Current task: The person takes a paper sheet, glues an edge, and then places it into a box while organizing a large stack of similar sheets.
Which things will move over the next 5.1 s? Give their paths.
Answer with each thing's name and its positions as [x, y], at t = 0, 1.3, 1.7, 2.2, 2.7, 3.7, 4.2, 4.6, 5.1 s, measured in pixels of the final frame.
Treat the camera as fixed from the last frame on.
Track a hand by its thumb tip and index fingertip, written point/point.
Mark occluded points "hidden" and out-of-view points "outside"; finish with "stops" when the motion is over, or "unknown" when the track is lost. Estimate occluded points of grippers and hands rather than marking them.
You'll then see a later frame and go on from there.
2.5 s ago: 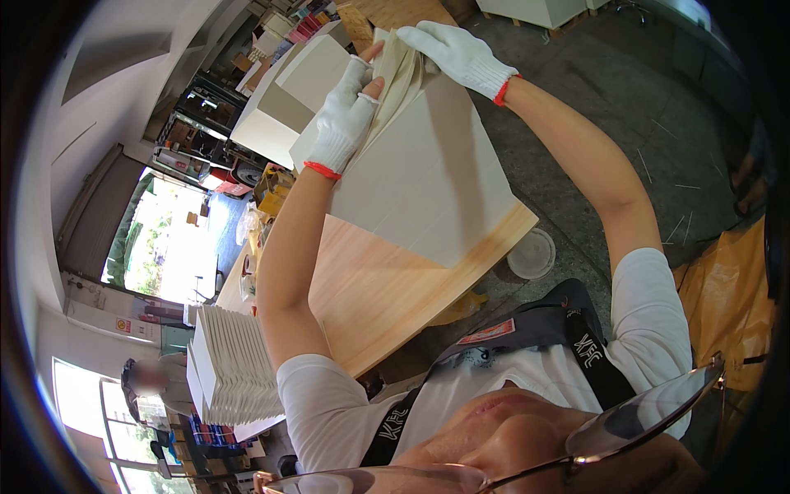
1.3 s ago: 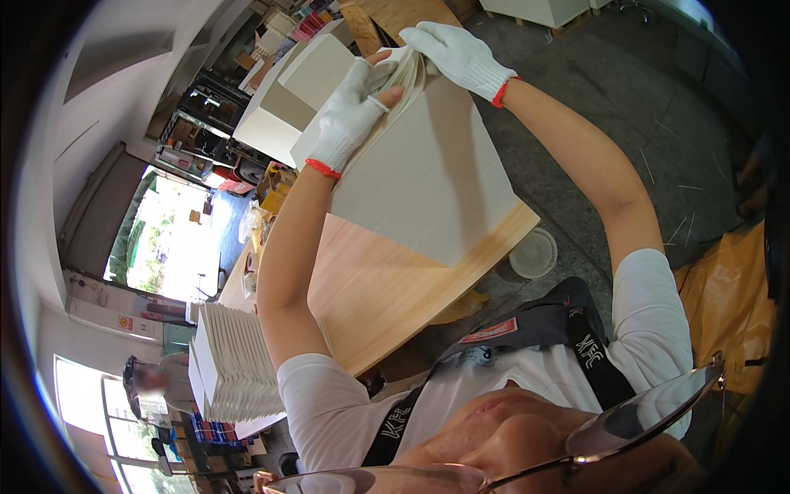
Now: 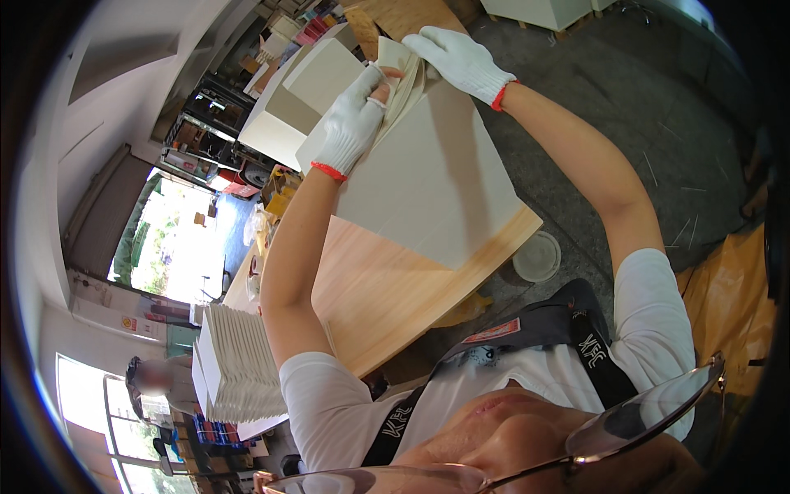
left hand: [393, 89]/[393, 75] [396, 97]/[394, 61] [399, 87]/[395, 64] [406, 89]/[397, 75] [401, 84]/[394, 61] [392, 82]/[399, 62] [398, 85]/[401, 74] [411, 97]/[403, 75] [395, 85]/[405, 78]
right hand: [408, 41]/[425, 58] [421, 51]/[449, 59] [420, 71]/[443, 63] [410, 47]/[419, 57] [411, 47]/[425, 60] [426, 62]/[462, 64] [419, 51]/[433, 62] [420, 51]/[432, 63] [422, 62]/[434, 56]

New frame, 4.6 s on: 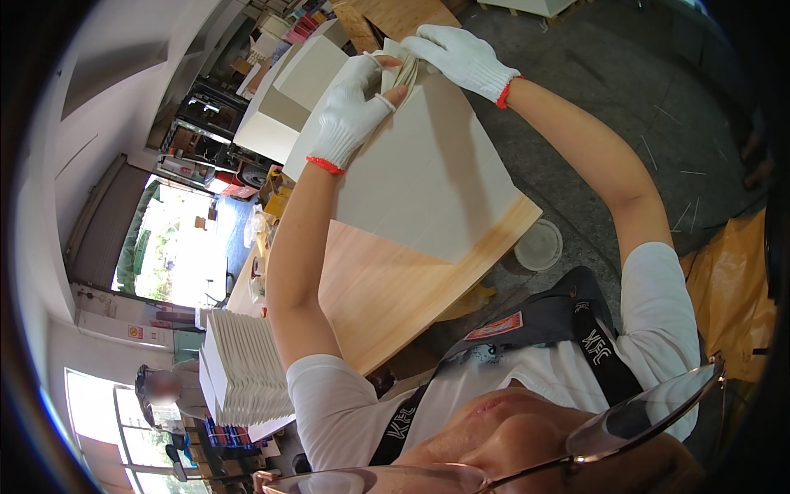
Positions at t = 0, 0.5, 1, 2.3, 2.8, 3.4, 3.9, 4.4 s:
bunch of cream paper sheets: [399, 72] [395, 74] [402, 67] [350, 279] [380, 304] [388, 310] stops
left hand: [403, 91]/[394, 69] [386, 81]/[396, 72] [404, 91]/[397, 74] [340, 347]/[340, 322] [397, 323]/[391, 320] [324, 321]/[310, 305] [384, 98]/[382, 96] [386, 90]/[384, 72]
right hand: [410, 44]/[424, 55] [413, 55]/[425, 48] [412, 43]/[430, 58] [401, 148]/[381, 149] [384, 222]/[366, 193] [459, 82]/[452, 83] [413, 73]/[448, 62] [396, 41]/[419, 56]

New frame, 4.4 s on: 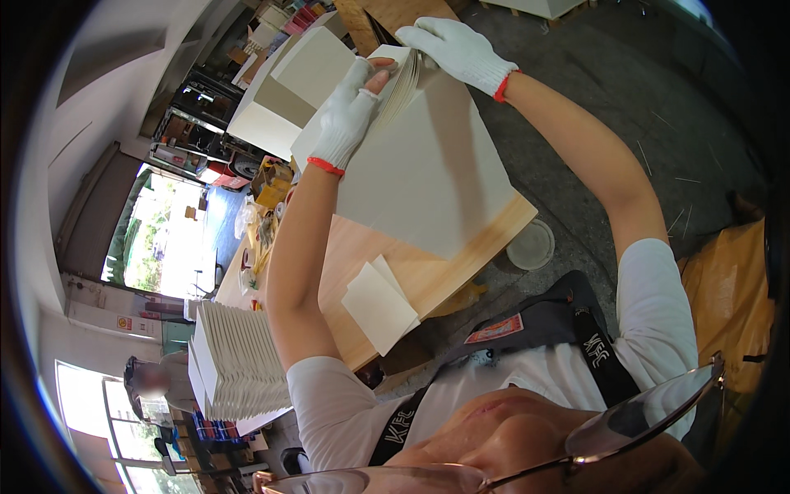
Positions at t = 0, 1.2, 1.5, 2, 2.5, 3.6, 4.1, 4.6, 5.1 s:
left hand: [389, 84]/[386, 65] [391, 80]/[392, 55] [396, 89]/[397, 63] [394, 86]/[400, 75] [406, 96]/[400, 71] [399, 88]/[395, 68] [410, 93]/[400, 67] stops
right hand: [402, 35]/[423, 51] [406, 34]/[431, 57] [417, 27]/[428, 49] [411, 43]/[427, 52] [413, 41]/[437, 55] [406, 45]/[410, 49] [418, 42]/[425, 52] [416, 44]/[427, 53] [426, 39]/[424, 48]

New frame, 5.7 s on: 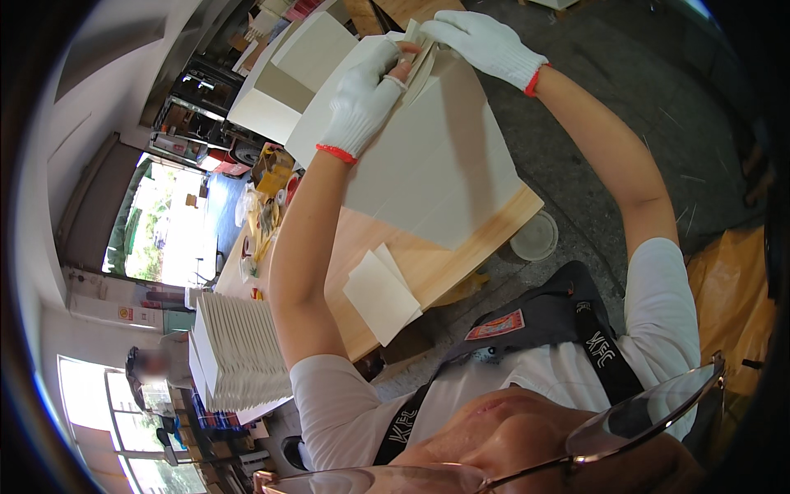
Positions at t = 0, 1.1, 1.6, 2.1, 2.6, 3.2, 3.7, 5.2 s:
bunch of cream paper sheets: [415, 57] [419, 59] [410, 56] [349, 109] [313, 283] [380, 287] stops
left hand: [406, 64]/[411, 48] [420, 76]/[415, 60] [415, 73]/[396, 36] [364, 209]/[401, 183] [326, 338]/[326, 321] [389, 312]/[385, 309] [338, 321]/[322, 312] [414, 83]/[399, 52]
right hand: [435, 29]/[437, 31] [436, 31]/[446, 42] [412, 35]/[406, 51] [429, 40]/[430, 45] [327, 194]/[323, 170] [425, 204]/[411, 179] [471, 126]/[453, 123] [424, 27]/[420, 33]

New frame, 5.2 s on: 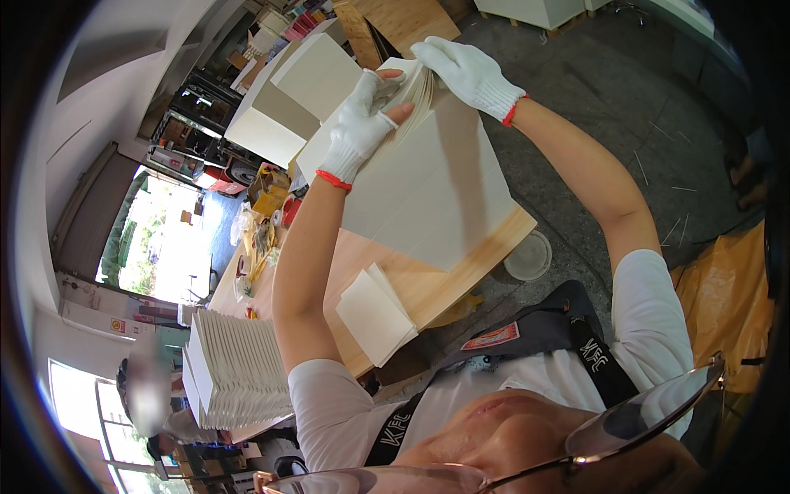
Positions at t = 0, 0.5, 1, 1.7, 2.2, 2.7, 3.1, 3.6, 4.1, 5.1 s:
left hand: [412, 107]/[398, 76] [416, 110]/[408, 78] [419, 119]/[412, 81] [402, 104]/[411, 88] [414, 115]/[416, 79] [410, 104]/[410, 78] [412, 98]/[406, 77] [413, 96]/[409, 72] [423, 105]/[414, 90] [407, 98]/[417, 81]
right hand: [423, 52]/[418, 58] [423, 61]/[418, 55] [422, 62]/[414, 56] [430, 58]/[430, 62] [438, 67]/[443, 59] [439, 83]/[463, 77] [423, 59]/[426, 68] [427, 65]/[427, 65] [436, 65]/[427, 60] [442, 77]/[453, 69]

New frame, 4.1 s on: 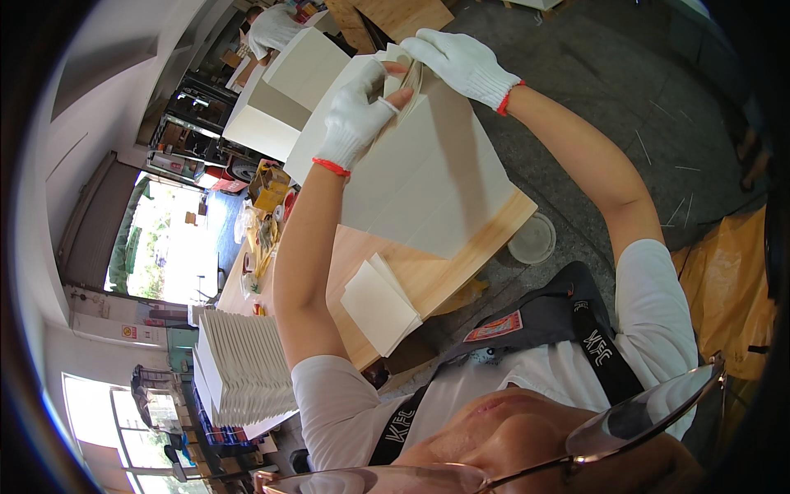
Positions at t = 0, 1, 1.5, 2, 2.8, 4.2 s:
bunch of cream paper sheets: [401, 74] [403, 67] [407, 73] [410, 70] [410, 76] [351, 302]
left hand: [410, 94]/[401, 79] [393, 87]/[402, 70] [405, 93]/[406, 80] [412, 98]/[407, 77] [410, 93]/[410, 72] [368, 330]/[362, 322]
right hand: [422, 52]/[413, 47] [427, 63]/[439, 54] [422, 52]/[440, 66] [437, 67]/[447, 61] [408, 45]/[401, 75] [401, 218]/[385, 192]

